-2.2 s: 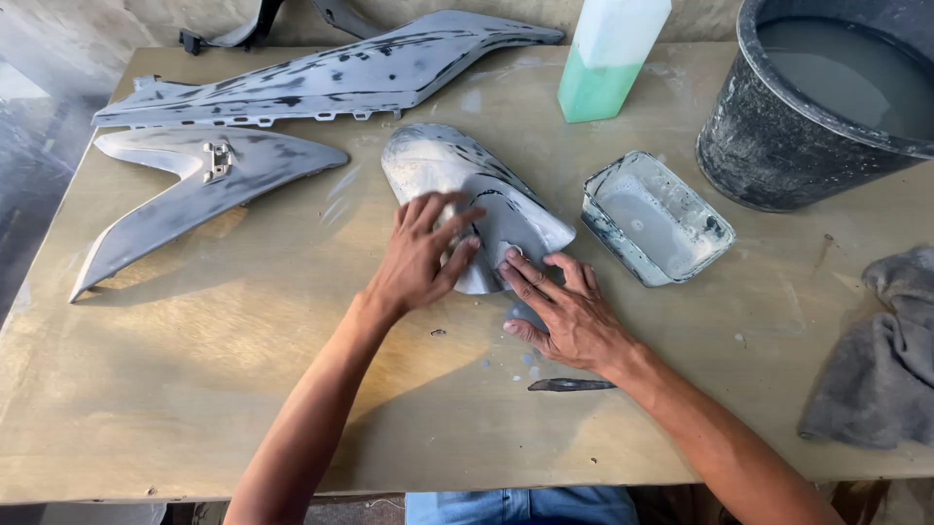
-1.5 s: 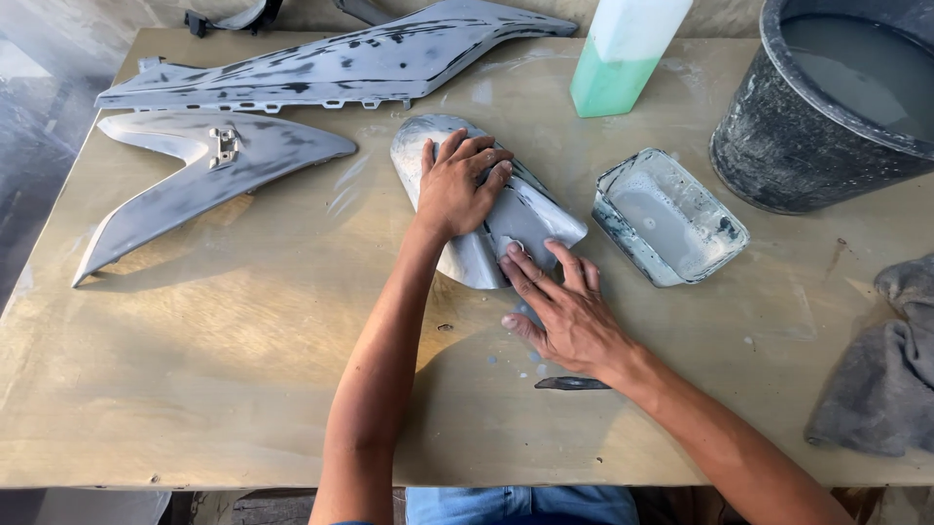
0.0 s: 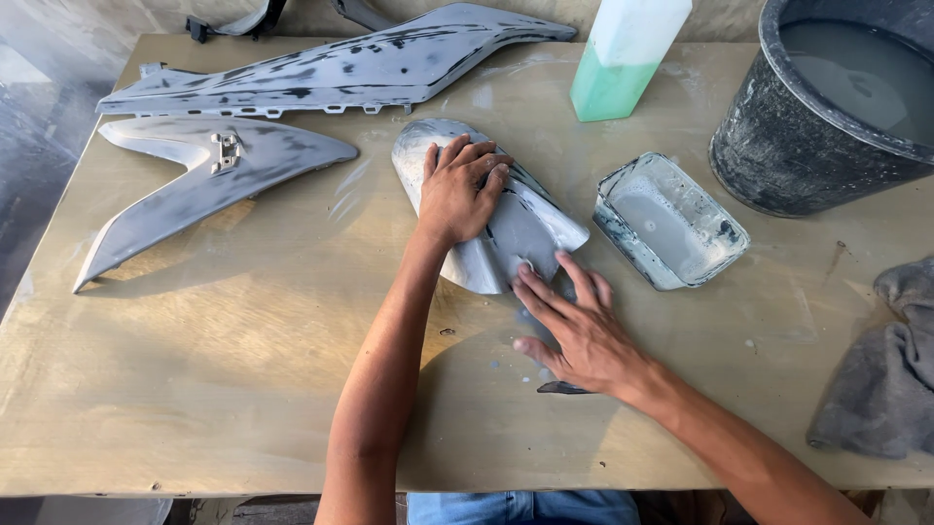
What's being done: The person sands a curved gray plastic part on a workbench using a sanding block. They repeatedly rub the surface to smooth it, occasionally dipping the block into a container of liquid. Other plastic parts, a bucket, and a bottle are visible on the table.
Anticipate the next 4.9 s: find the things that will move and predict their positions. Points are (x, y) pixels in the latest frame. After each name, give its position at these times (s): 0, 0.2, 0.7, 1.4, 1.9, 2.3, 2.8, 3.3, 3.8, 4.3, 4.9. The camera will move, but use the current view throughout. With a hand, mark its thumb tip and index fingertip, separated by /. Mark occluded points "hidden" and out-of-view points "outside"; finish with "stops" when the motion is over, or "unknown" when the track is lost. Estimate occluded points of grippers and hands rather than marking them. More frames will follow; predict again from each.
small folded sandpaper piece: (524, 270) (521, 268) (519, 259) (512, 249) (515, 255) (539, 274) (529, 279) (516, 279) (512, 275) (517, 276) (614, 208)
right hand: (515, 342)/(513, 282) (510, 339)/(512, 282) (505, 330)/(506, 269) (501, 323)/(501, 261) (513, 298)/(504, 269) (543, 287)/(540, 278) (531, 282)/(530, 270) (519, 281)/(521, 277) (515, 276)/(513, 272) (523, 295)/(510, 275) (635, 209)/(624, 185)

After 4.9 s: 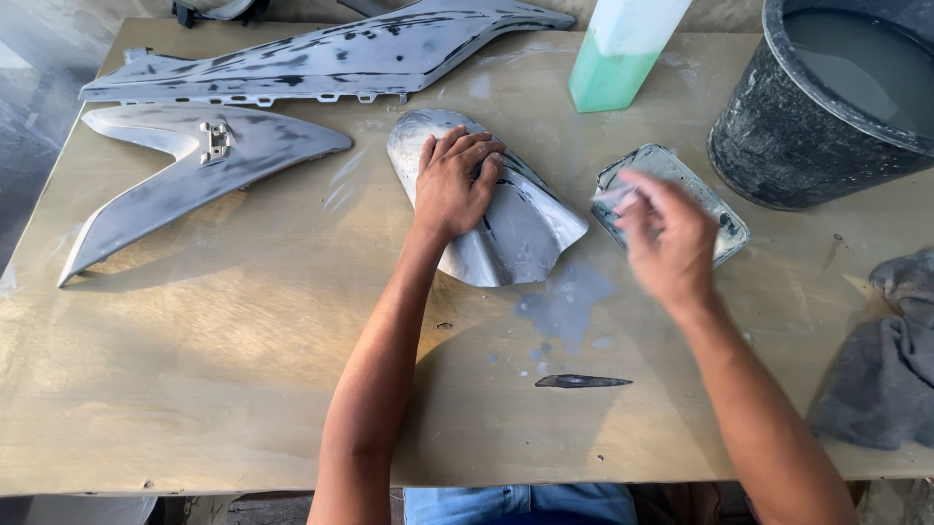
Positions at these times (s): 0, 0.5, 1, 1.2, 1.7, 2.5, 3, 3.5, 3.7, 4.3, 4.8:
small folded sandpaper piece: (613, 197) (657, 226) (661, 205) (641, 192) (500, 244) (504, 253) (514, 259) (520, 257) (496, 242) (493, 249) (500, 259)
right hand: (634, 198)/(623, 173) (680, 253)/(653, 237) (666, 226)/(662, 202) (648, 213)/(638, 192) (512, 261)/(499, 253) (503, 334)/(501, 256) (526, 337)/(510, 264) (524, 337)/(518, 259) (490, 320)/(492, 244) (487, 329)/(487, 247) (494, 343)/(493, 260)

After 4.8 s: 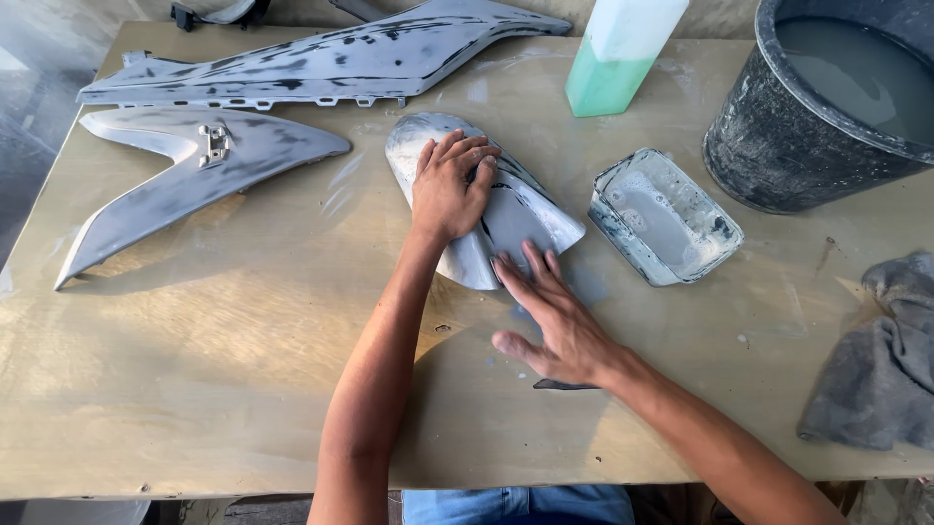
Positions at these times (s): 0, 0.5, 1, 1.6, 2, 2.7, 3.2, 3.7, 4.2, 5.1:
small folded sandpaper piece: (498, 261) (503, 273) (504, 275) (488, 242) (496, 256) (474, 236) (474, 226) (479, 228) (525, 258) (524, 260)
left hand: (491, 162)/(501, 156) (490, 161)/(501, 154) (489, 162)/(502, 153) (490, 162)/(502, 155) (489, 162)/(500, 153) (484, 158)/(497, 151) (463, 140)/(494, 152) (467, 144)/(492, 150) (485, 155)/(492, 149) (496, 173)/(493, 149)
right hand: (492, 344)/(491, 262) (502, 359)/(498, 275) (502, 359)/(499, 276) (480, 324)/(481, 243) (492, 337)/(491, 255) (475, 311)/(469, 237) (478, 291)/(469, 223) (481, 309)/(478, 230) (506, 335)/(512, 265) (518, 335)/(509, 271)

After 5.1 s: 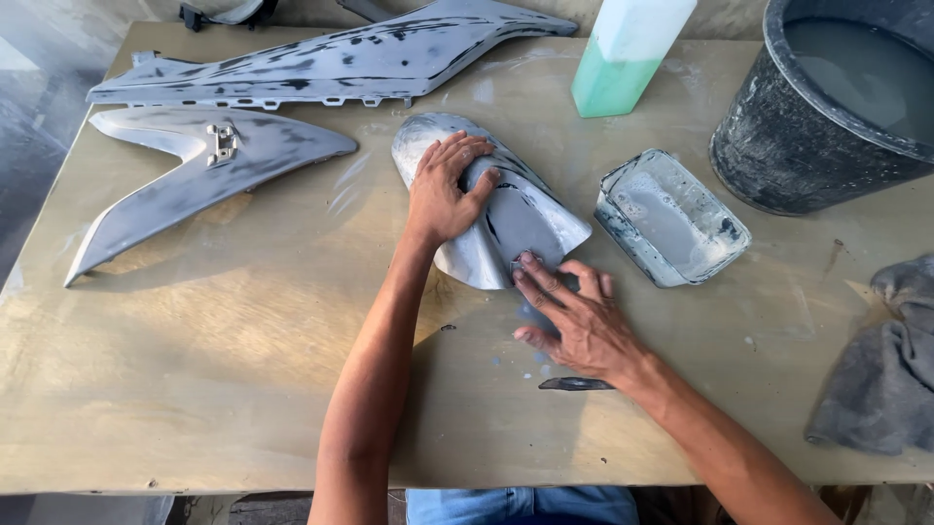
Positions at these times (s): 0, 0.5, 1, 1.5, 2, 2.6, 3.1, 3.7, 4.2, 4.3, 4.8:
small folded sandpaper piece: (525, 261) (536, 267) (544, 270) (524, 264) (516, 255) (532, 273) (516, 259) (523, 266) (527, 275) (520, 267) (516, 271)
right hand: (519, 336)/(510, 272) (544, 335)/(528, 278) (552, 335)/(534, 282) (533, 330)/(515, 276) (518, 328)/(507, 268) (534, 340)/(523, 281) (516, 324)/(508, 267) (532, 298)/(517, 281) (527, 277)/(520, 272) (524, 268)/(513, 246) (524, 275)/(518, 265)

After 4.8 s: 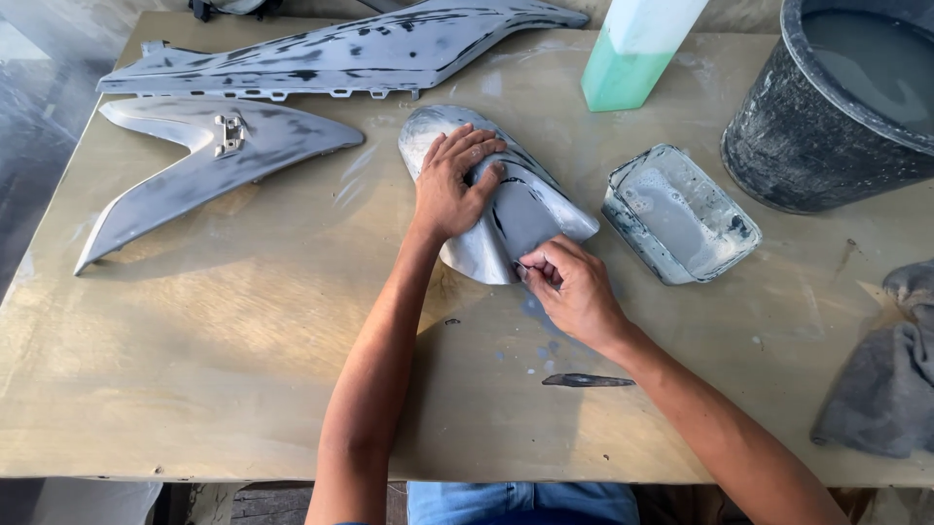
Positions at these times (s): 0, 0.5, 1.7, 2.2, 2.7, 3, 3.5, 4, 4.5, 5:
left hand: (501, 168)/(507, 147) (485, 166)/(488, 148) (509, 168)/(497, 125) (515, 175)/(517, 151) (510, 175)/(516, 152) (510, 172)/(517, 151) (491, 142)/(518, 147) (503, 157)/(512, 135) (504, 178)/(514, 144) (504, 176)/(516, 151)
right hand: (529, 271)/(523, 261) (524, 271)/(520, 262) (536, 264)/(532, 257) (531, 260)/(529, 252) (518, 259)/(521, 254) (524, 262)/(533, 251) (522, 266)/(517, 256) (535, 259)/(532, 252) (552, 277)/(536, 269) (536, 314)/(519, 274)

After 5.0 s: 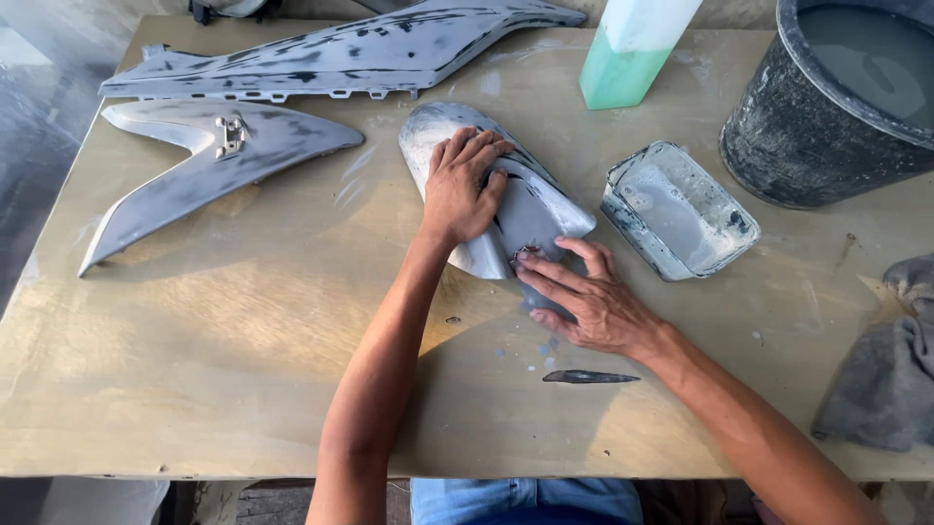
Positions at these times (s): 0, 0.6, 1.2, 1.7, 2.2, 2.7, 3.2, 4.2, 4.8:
small folded sandpaper piece: (525, 257) (552, 259) (536, 255) (537, 253) (556, 259) (553, 259) (527, 248) (508, 251) (500, 254)
right hand: (534, 312)/(517, 272) (560, 322)/(546, 266) (526, 319)/(512, 268) (534, 315)/(518, 267) (556, 316)/(539, 271) (547, 317)/(534, 274) (512, 310)/(504, 259) (504, 326)/(496, 259) (496, 341)/(493, 257)

